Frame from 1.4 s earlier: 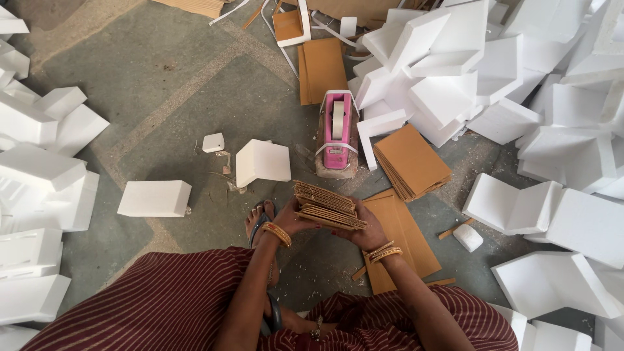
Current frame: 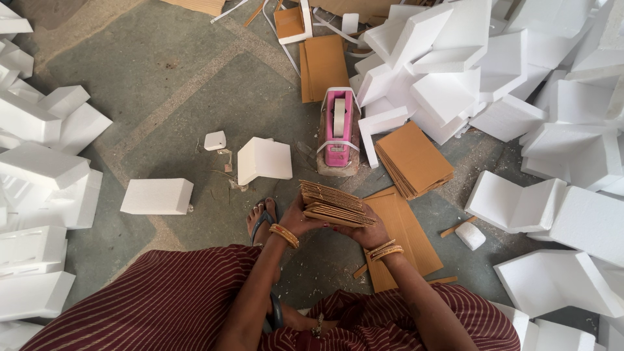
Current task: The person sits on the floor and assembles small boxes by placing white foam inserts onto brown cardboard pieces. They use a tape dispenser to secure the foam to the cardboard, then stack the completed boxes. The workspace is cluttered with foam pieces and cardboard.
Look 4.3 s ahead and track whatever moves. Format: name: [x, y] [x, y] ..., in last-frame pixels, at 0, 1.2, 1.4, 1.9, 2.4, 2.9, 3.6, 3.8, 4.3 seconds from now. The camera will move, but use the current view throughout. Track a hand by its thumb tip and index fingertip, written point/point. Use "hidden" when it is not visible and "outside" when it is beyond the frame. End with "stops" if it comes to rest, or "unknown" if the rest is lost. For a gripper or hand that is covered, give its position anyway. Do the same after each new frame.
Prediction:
thick stack of long brown cardboard pieces: [335, 205] [333, 204] [334, 203] [333, 203] [335, 201] [325, 204] [323, 207] [325, 206] [350, 204]
left hand: [327, 225]/[311, 189] [325, 224]/[311, 195] [324, 225]/[311, 194] [324, 224]/[309, 181] [294, 193]/[312, 175] [291, 190]/[283, 178] [275, 188]/[304, 183] [275, 187]/[306, 185] [336, 223]/[330, 190]
right hand: [335, 230]/[342, 202] [334, 230]/[343, 195] [337, 230]/[349, 188] [336, 229]/[353, 185] [335, 225]/[357, 184] [327, 224]/[342, 199] [322, 230]/[347, 184] [324, 228]/[348, 189] [360, 208]/[367, 187]

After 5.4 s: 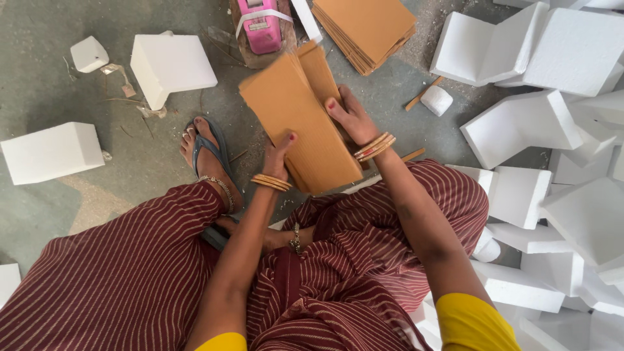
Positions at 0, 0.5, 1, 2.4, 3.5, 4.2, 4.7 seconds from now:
thick stack of long brown cardboard pieces: [295, 119] [295, 108] [288, 101] [302, 151] stops
white L-shaped foam insert: [304, 18] [304, 18] [304, 18] [304, 18] [280, 26] [281, 53] [225, 220]
left hand: [292, 136]/[288, 125] [307, 149]/[302, 127] [303, 142]/[296, 126] [289, 164]/[272, 125] [288, 157]/[257, 129] [293, 153]/[264, 136] [291, 150]/[261, 136]
right hand: [326, 107]/[328, 89] [323, 145]/[326, 84] [312, 140]/[323, 83] [331, 175]/[324, 116] [326, 66]/[341, 51] [361, 8]/outside [334, 121]/[340, 107]

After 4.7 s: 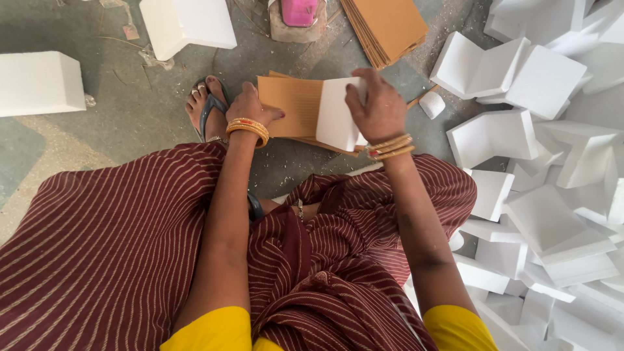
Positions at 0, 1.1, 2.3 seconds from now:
white L-shaped foam insert: [341, 113] [345, 98] [322, 88]
single brown cardboard sheet: [298, 107] [292, 96] [319, 67]
left hand: [283, 115]/[253, 94] [316, 115]/[300, 76] [285, 89]/[266, 71]
right hand: [349, 86]/[356, 73] [329, 71]/[328, 58] [332, 116]/[340, 95]

